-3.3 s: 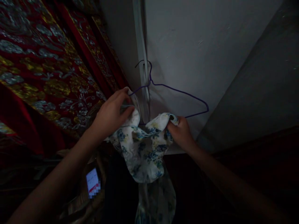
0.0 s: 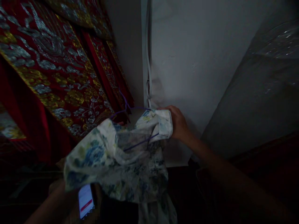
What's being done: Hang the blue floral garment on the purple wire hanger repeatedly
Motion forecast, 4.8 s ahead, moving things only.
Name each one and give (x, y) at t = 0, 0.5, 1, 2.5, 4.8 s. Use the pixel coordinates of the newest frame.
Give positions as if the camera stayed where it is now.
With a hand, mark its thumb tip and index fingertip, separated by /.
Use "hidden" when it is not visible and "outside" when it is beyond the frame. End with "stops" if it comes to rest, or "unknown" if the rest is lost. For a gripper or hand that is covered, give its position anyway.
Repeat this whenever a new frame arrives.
blue floral dress: (133, 162) (148, 153) (142, 158) (149, 152) (163, 178)
purple wire hanger: (131, 118) (150, 108) stops
right hand: (158, 123)/(157, 114) (177, 118)/(179, 111) (154, 150)/(150, 159) (154, 142)/(153, 150) (184, 159)/(165, 161)

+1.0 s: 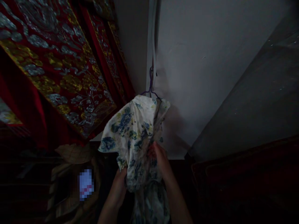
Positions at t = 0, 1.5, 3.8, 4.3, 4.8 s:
blue floral dress: (140, 149) (147, 144) (160, 170) (156, 192) (149, 150)
left hand: (129, 164)/(131, 159) (149, 158)/(150, 161) (144, 163)/(143, 147) unknown
right hand: (153, 142)/(148, 150) (153, 134)/(152, 142) (183, 153)/(163, 154) (160, 195)/(165, 197) unknown

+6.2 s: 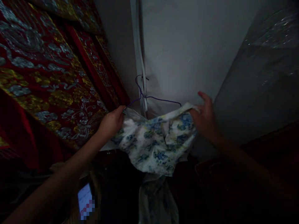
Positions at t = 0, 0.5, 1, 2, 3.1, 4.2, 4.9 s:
blue floral dress: (156, 151) (157, 148) (154, 144) (135, 186) (144, 162) (148, 149) (153, 151)
purple wire hanger: (147, 106) (145, 103) (144, 101) (128, 143) (150, 102) stops
left hand: (123, 114)/(127, 108) (122, 105)/(121, 105) (125, 104)/(122, 112) (155, 128)/(161, 123) (127, 166)/(127, 161) (154, 172)/(157, 178) (146, 109)/(149, 108)

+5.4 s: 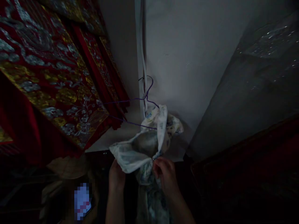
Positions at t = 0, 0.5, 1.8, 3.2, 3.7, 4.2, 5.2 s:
blue floral dress: (147, 159) (158, 193) (152, 159) (161, 149) (155, 146) (160, 145) (149, 155)
purple wire hanger: (143, 109) (143, 109) (143, 109) (149, 104) (148, 103) (159, 94) (139, 106)
left hand: (119, 153)/(119, 153) (159, 169)/(158, 154) (114, 155)/(113, 158) (121, 104)/(120, 110) (122, 104)/(120, 110) (137, 100)/(140, 99) (114, 123)/(115, 114)
right hand: (155, 160)/(155, 170) (166, 153)/(155, 157) (160, 121)/(163, 126) unknown

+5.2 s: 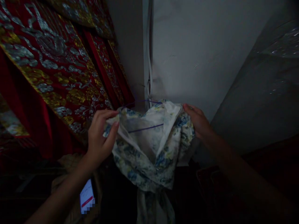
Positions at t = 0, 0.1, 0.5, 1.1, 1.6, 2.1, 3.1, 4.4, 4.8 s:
blue floral dress: (152, 159) (151, 150) (156, 155) (150, 152) (152, 152) (157, 148) (158, 144) (154, 172) (158, 185)
purple wire hanger: (144, 109) (143, 97) (150, 109) stops
left hand: (119, 124)/(120, 116) (129, 133)/(133, 123) (151, 156)/(154, 150) (152, 169)/(159, 171) (152, 165)/(142, 157) (154, 113)/(139, 108) (150, 135)/(147, 121) outside/(186, 211) (152, 152)/(159, 142)
right hand: (182, 104)/(181, 109) (186, 95)/(184, 101) (196, 112)/(191, 116) (151, 170)/(151, 164) (154, 168)/(154, 174) (164, 169)/(167, 174) (223, 108)/(215, 114) (171, 152)/(159, 158) (154, 177)/(150, 170)

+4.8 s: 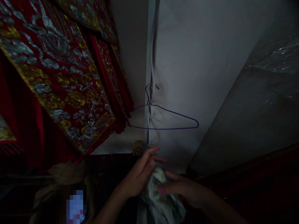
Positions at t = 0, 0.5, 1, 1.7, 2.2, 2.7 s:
blue floral dress: (161, 199) (154, 168) (152, 163) (155, 159) (161, 152) (156, 147)
purple wire hanger: (155, 115) (155, 115) (156, 114) (157, 114) (153, 109) (150, 109)
left hand: (154, 161)/(160, 149) (129, 155)/(128, 153) (119, 155)/(121, 151) (127, 119)/(131, 115) (123, 113)/(124, 115) (128, 114)/(131, 112)
right hand: (157, 190)/(151, 182) (169, 143)/(170, 149) (165, 129)/(171, 136) (177, 132)/(177, 115) unknown

